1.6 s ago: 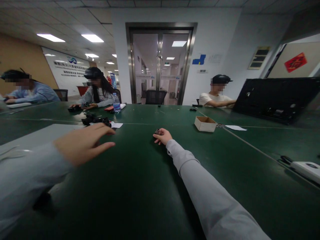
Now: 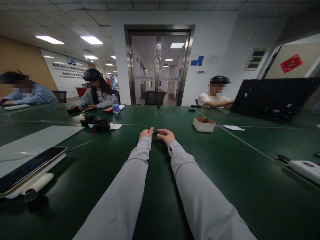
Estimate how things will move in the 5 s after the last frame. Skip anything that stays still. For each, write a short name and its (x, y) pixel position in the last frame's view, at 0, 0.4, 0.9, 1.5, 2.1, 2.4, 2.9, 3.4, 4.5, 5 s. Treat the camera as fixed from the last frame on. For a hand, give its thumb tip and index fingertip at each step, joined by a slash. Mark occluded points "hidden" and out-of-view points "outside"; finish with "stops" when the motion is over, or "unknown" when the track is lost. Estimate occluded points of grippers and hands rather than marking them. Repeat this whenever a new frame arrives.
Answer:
left hand: (153, 128)/(152, 135) (153, 128)/(153, 135) (156, 132)/(155, 129) stops
right hand: (157, 136)/(158, 131) (156, 135)/(158, 131) (160, 128)/(162, 132) stops

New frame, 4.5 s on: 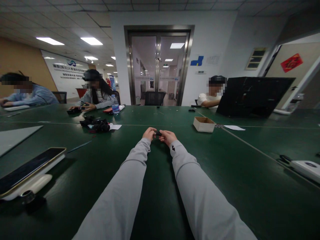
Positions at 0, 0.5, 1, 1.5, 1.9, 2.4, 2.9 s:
left hand: (154, 133)/(156, 131) (155, 132)/(156, 130) (155, 130)/(157, 131) (154, 128)/(154, 132) (155, 127)/(155, 129) (156, 129)/(155, 125) (157, 131)/(157, 126)

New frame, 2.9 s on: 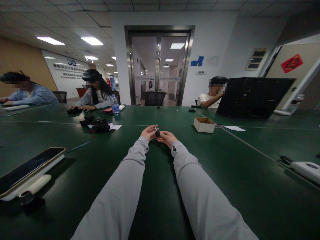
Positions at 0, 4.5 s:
small black and silver cylindrical part: (26, 197) (153, 137)
left hand: (157, 131)/(157, 126) (158, 138)/(156, 137)

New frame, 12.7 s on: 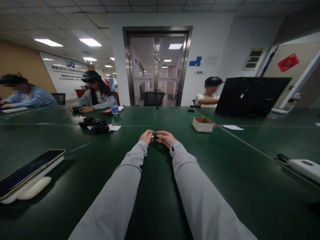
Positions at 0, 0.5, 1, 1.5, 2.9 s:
left hand: (152, 134)/(154, 133) (152, 133)/(155, 133) (152, 132)/(155, 133) (152, 135)/(155, 134) (156, 128)/(155, 130)

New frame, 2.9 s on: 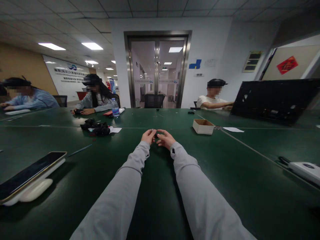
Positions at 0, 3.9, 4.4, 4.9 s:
small black and silver cylindrical part: (155, 135) hidden (28, 200) (28, 200)
left hand: (157, 130)/(155, 132) (102, 149)/(101, 140) (161, 132)/(159, 131) (155, 137)/(156, 136)
right hand: (157, 135)/(158, 131) (153, 141)/(154, 137) stops

